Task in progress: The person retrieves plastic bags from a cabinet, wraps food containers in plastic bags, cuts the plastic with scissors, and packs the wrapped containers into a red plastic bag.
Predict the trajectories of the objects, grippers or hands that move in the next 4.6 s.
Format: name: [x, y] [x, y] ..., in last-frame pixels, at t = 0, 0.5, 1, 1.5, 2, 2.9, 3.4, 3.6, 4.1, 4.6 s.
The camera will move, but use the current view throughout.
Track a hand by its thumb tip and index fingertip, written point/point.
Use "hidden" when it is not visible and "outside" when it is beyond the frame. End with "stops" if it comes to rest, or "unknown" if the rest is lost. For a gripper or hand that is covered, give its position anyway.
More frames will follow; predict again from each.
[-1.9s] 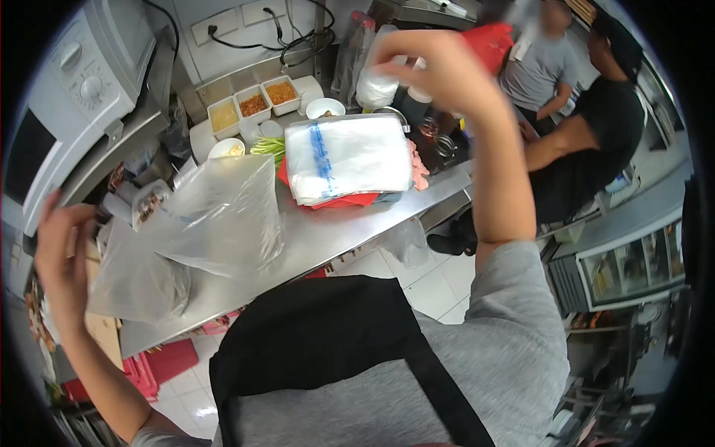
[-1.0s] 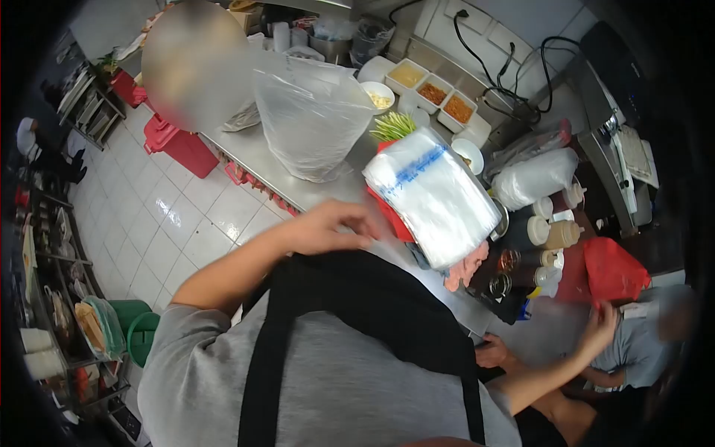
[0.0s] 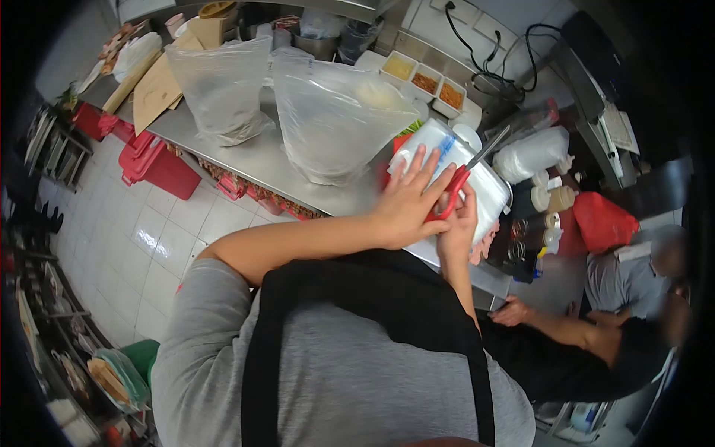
red-handled scissors: [461, 175] [435, 165] [339, 140] [350, 134] [445, 93] [422, 68] [345, 64] [342, 62] [347, 73] [335, 94]
left hand: [445, 221]/[452, 174] [341, 223]/[379, 213] [270, 187]/[235, 117] [290, 183]/[282, 158] [274, 91]/[278, 76] [336, 79]/[333, 76] [337, 79]/[336, 77] [337, 78]/[336, 76] [337, 79]/[338, 76] [329, 85]/[329, 81]
right hand: [444, 196]/[455, 179] [420, 191]/[427, 165] [297, 176]/[334, 140] [305, 167]/[347, 129] [405, 110]/[430, 93] [464, 89]/[442, 52] [384, 74]/[375, 54] [381, 72]/[372, 51] [378, 75]/[358, 56] [359, 105]/[349, 85]

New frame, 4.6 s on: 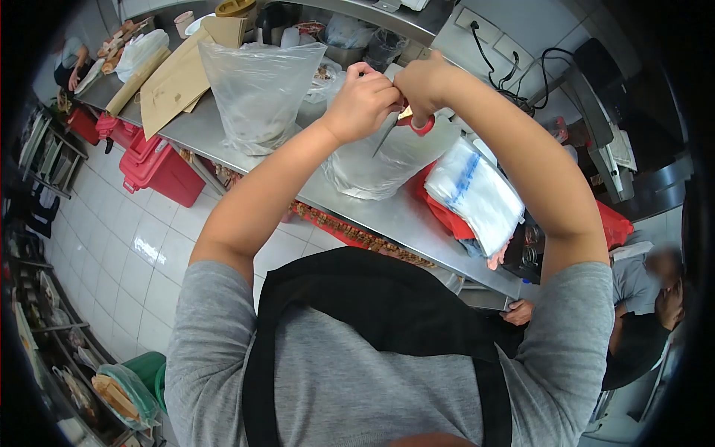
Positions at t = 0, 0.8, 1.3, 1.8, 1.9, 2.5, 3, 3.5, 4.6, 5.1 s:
red-handled scissors: [400, 116] [404, 24] [274, 19] [282, 15] [280, 14] [256, 35] [253, 50] [267, 56] [266, 68] [512, 101]
round food container in clear plastic bag: [380, 156] [371, 141] stops
left hand: [396, 108]/[398, 104] [296, 64]/[307, 26] [247, 49]/[244, 45] [251, 59]/[248, 51] [249, 62]/[246, 54] [250, 50]/[250, 46] [246, 51]/[248, 44] [243, 50]/[241, 40] [246, 66]/[249, 61] [251, 51]/[247, 26]
right hand: [425, 131]/[411, 108] [441, 37]/[418, 13] [303, 19]/[292, 6] [309, 12]/[303, 1] [308, 13]/[302, 1] [276, 33]/[275, 16] [269, 50]/[260, 39] [279, 55]/[266, 41] [274, 67]/[265, 52] [518, 124]/[523, 106]

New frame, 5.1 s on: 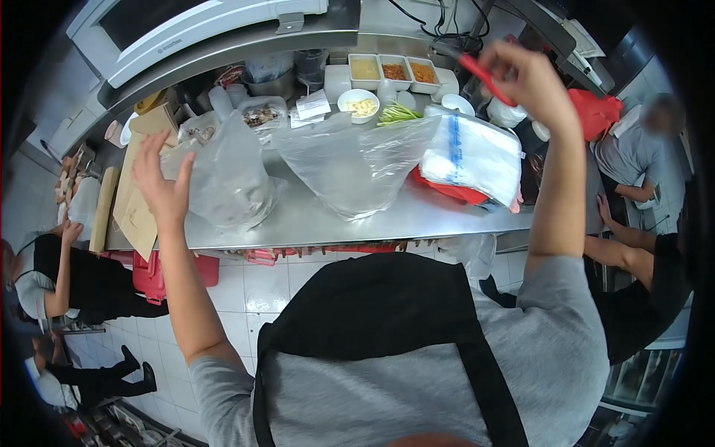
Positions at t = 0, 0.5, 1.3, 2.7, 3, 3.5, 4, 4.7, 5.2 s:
red-handled scissors: [469, 64] [472, 102] [472, 137] stops
round food container in clear plastic bag: [355, 170] [362, 170] [358, 178] [358, 173] [358, 185] stops
left hand: [189, 152]/[169, 132] [342, 187]/[277, 151] [323, 143]/[332, 151] [336, 140]/[336, 138] [357, 144]/[353, 134] [349, 147]/[337, 128] [353, 141]/[353, 141] [348, 100]/[360, 113] [370, 155]/[334, 111]
right hand: [487, 87]/[484, 66] [438, 162]/[441, 104] [374, 138]/[369, 145] [371, 167]/[381, 150] [359, 158]/[362, 147] [363, 148]/[357, 145] [360, 154]/[355, 154] [362, 149]/[355, 135] [361, 128]/[351, 120]

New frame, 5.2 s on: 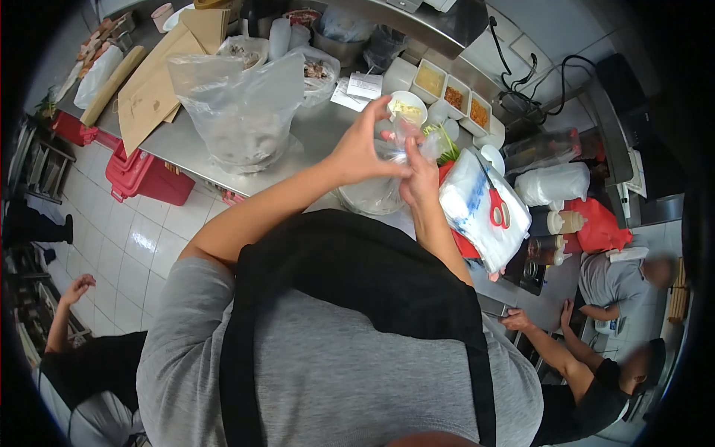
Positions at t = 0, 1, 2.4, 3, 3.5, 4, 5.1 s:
round food container in clear plastic bag: [374, 188] [376, 191] [369, 186] [362, 181] [365, 177] [365, 181] [356, 184]
left hand: [405, 168]/[395, 107] [382, 159]/[381, 140] [383, 148]/[384, 155] [366, 145]/[356, 155] [357, 146]/[346, 154] [365, 171]/[352, 160] [388, 160]/[385, 140]
right hand: [410, 137]/[402, 122] [385, 155]/[399, 155] [409, 176]/[408, 187] [401, 141]/[395, 162] [392, 151]/[389, 172] [384, 174]/[389, 168] [365, 166]/[365, 160]

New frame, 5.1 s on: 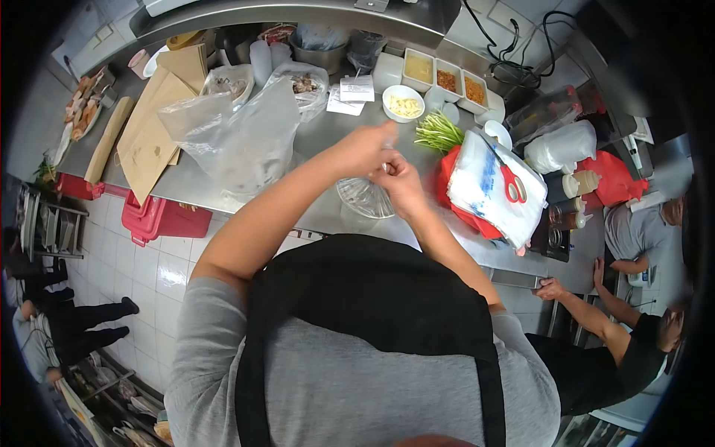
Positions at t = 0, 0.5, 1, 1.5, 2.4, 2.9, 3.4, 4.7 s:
red-handled scissors: [506, 173] [506, 173] [506, 173] [506, 173] [506, 173] [506, 173] [506, 173] [399, 183]
round food container in clear plastic bag: [369, 190] [377, 194] [377, 195] [373, 189] [372, 183] [375, 189] [381, 179] [371, 191]
left hand: [395, 161]/[388, 142] [368, 177]/[368, 160] [364, 176]/[368, 167] [370, 167]/[378, 153] [352, 151]/[356, 155] [381, 151]/[373, 156] [337, 158]/[345, 143] [400, 158]/[406, 147]
right hand: [374, 171]/[372, 165] [388, 160]/[384, 151] [382, 179]/[381, 169] [383, 171]/[383, 167] [413, 156]/[411, 169] [398, 131]/[392, 152] [453, 153]/[451, 150] [405, 206]/[426, 192]

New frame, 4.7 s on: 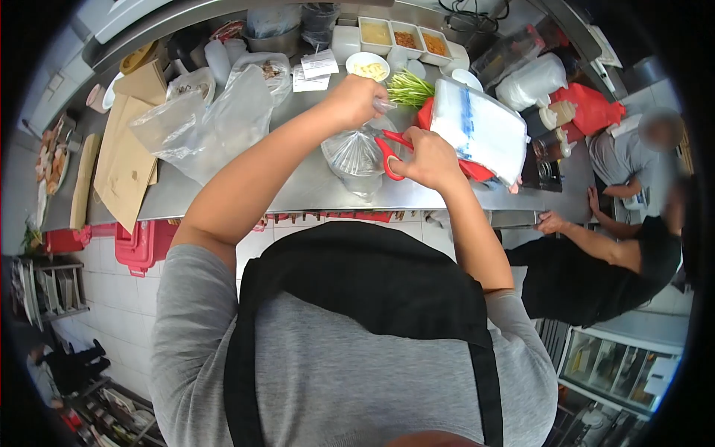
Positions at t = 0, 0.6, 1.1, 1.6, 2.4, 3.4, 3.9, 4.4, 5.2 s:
red-handled scissors: [382, 141] [540, 249] [537, 218] [533, 191] [503, 131] stops
round food container in clear plastic bag: [356, 156] [361, 142] stops
round food container in clear plastic bag: [214, 132] [214, 132] [214, 132] [214, 132] [228, 145] [254, 152] stops
clear plastic offcut: [382, 105] [477, 227] [468, 222] hidden hidden hidden hidden hidden hidden
left hand: [378, 116]/[381, 105] [471, 221]/[486, 227] [464, 231]/[467, 226] [473, 257]/[481, 244] [208, 142]/[192, 127] [220, 115]/[228, 119] [234, 114]/[234, 107] [223, 95]/[229, 92] [246, 143]/[212, 112]
right hand: [393, 162]/[411, 145] [541, 268]/[546, 270] [511, 346]/[513, 346] [540, 208]/[542, 201] [240, 137]/[247, 94] [284, 98]/[276, 95] [247, 122]/[250, 112] [251, 115]/[244, 110] [232, 100]/[228, 93]

